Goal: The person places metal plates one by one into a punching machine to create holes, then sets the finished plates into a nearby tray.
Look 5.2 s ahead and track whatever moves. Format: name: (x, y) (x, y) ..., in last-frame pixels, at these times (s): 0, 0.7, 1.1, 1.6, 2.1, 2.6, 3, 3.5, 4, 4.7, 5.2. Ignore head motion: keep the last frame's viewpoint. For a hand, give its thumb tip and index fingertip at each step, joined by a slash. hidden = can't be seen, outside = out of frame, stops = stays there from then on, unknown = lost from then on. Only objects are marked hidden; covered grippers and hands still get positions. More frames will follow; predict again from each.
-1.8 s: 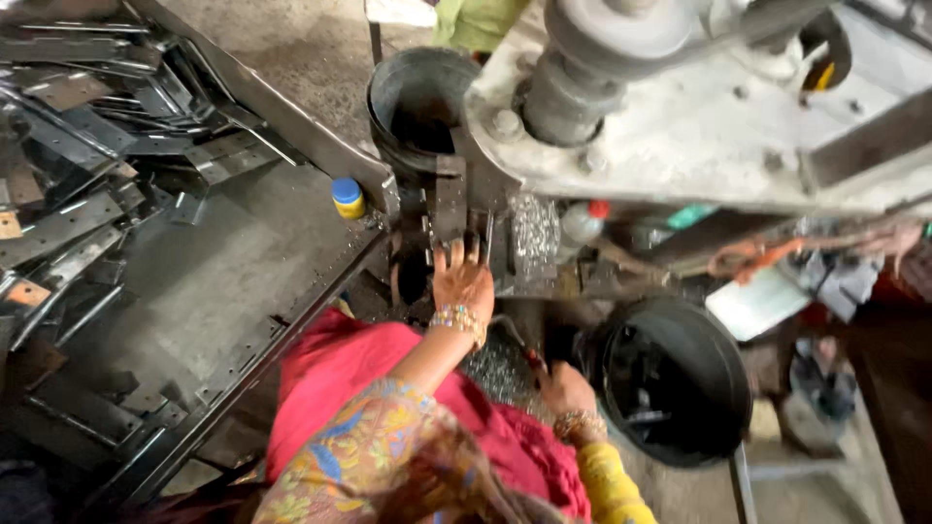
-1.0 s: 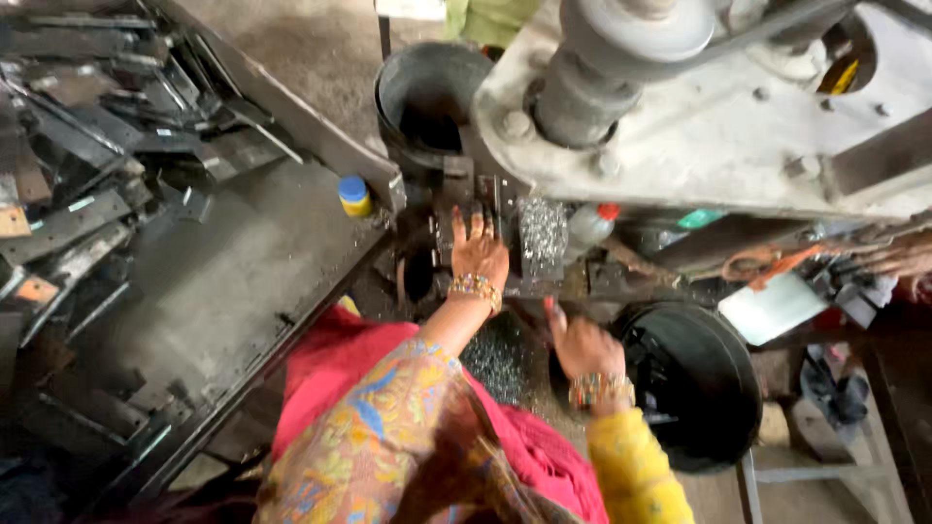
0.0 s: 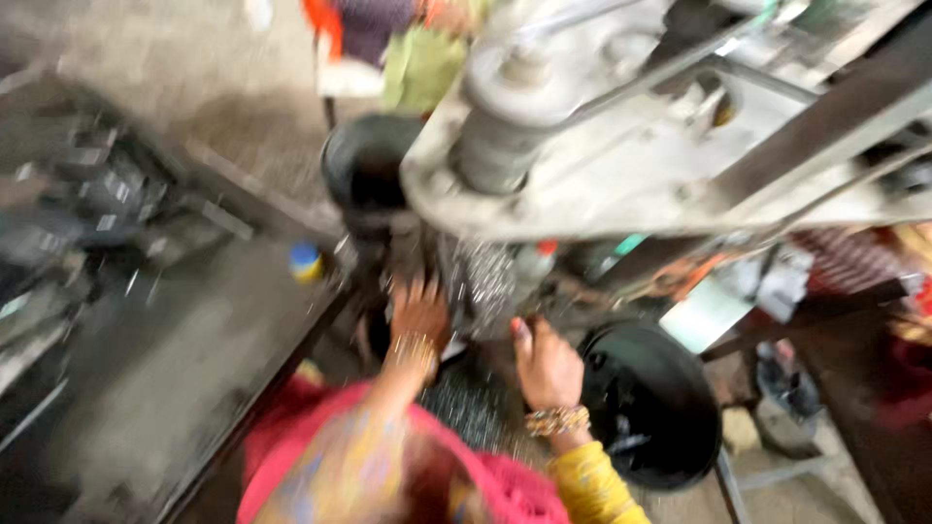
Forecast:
dark metal hinge plate: (434, 279) (453, 290) (455, 276) (454, 267) (454, 259) (453, 244) (455, 244) (447, 230) (446, 220) hidden hidden
metal machine lever handle: (510, 344) (517, 326) (512, 355) (506, 357) (513, 374) (509, 369) (517, 370) (510, 376) (509, 374) (537, 342) (528, 331)
left hand: (440, 310)/(438, 288) (454, 319)/(453, 308) (459, 302)/(454, 299) (463, 291)/(456, 290) (461, 296)/(452, 292) (459, 280)/(454, 275) (458, 280)/(452, 272) (450, 260)/(444, 250) (451, 253)/(445, 240) (346, 362)/(337, 336) (127, 489)/(47, 485)
right hand: (515, 331)/(532, 340) (528, 313)/(543, 322) (527, 339)/(546, 359) (520, 352)/(542, 374) (519, 368)/(538, 390) (515, 375)/(535, 391) (517, 367)/(538, 386) (516, 366)/(533, 381) (508, 374)/(533, 397) (551, 317)/(561, 314) (558, 314)/(561, 309)

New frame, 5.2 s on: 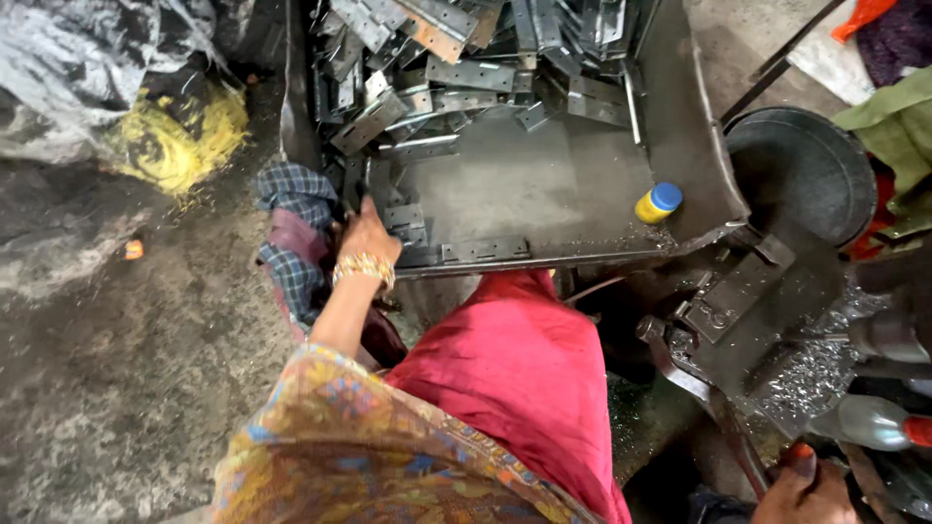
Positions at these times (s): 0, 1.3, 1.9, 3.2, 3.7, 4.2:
dark metal hinge plate: (358, 182) (628, 266) (686, 363) (736, 332) (732, 339) (746, 319)
metal machine lever handle: (740, 444) (696, 388) hidden (689, 450) (673, 454) (675, 448)
left hand: (390, 242)/(365, 198) (575, 261)/(580, 245) (637, 357)/(653, 349) (704, 370)/(697, 361) (701, 374)/(697, 362) (715, 355)/(714, 341)
right hand: (798, 469)/(803, 467) (690, 378)/(688, 372) (718, 392)/(726, 380) (689, 461)/(695, 480) (665, 468)/(677, 477) (675, 461)/(680, 485)

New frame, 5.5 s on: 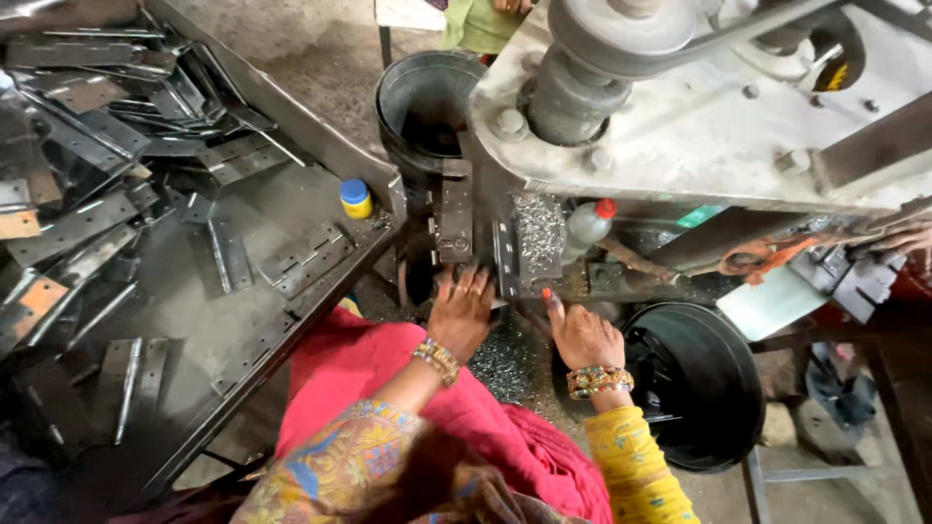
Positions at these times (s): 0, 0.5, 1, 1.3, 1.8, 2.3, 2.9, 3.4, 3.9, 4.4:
dark metal hinge plate: (498, 259) (504, 244) (502, 245) (501, 238) (499, 223) (500, 201) stops
grey metal hinge plate: (307, 259) (307, 259) (307, 259) (307, 259) (307, 259) (307, 259) (307, 259) (307, 259) (317, 260) (386, 240)
metal machine lever handle: (539, 323) (544, 320) (550, 336) (549, 336) (546, 334) (546, 332) (546, 333) (574, 352) (560, 319) (563, 324)
left hand: (488, 302)/(492, 275) (508, 253)/(504, 250) (504, 267)/(500, 265) (499, 277)/(489, 274) (501, 262)/(494, 265) (496, 233)/(489, 233) (494, 222)/(489, 210) (383, 262)/(377, 242) (310, 267)/(294, 259) (400, 252)/(407, 241)
right hand: (551, 297)/(571, 325) (557, 299)/(575, 322) (560, 347)/(577, 357) (556, 347)/(579, 361) (562, 343)/(570, 337) (560, 331)/(579, 350) (556, 333)/(563, 349) (600, 314)/(604, 314) (580, 287)/(587, 285) (588, 277)/(598, 289)

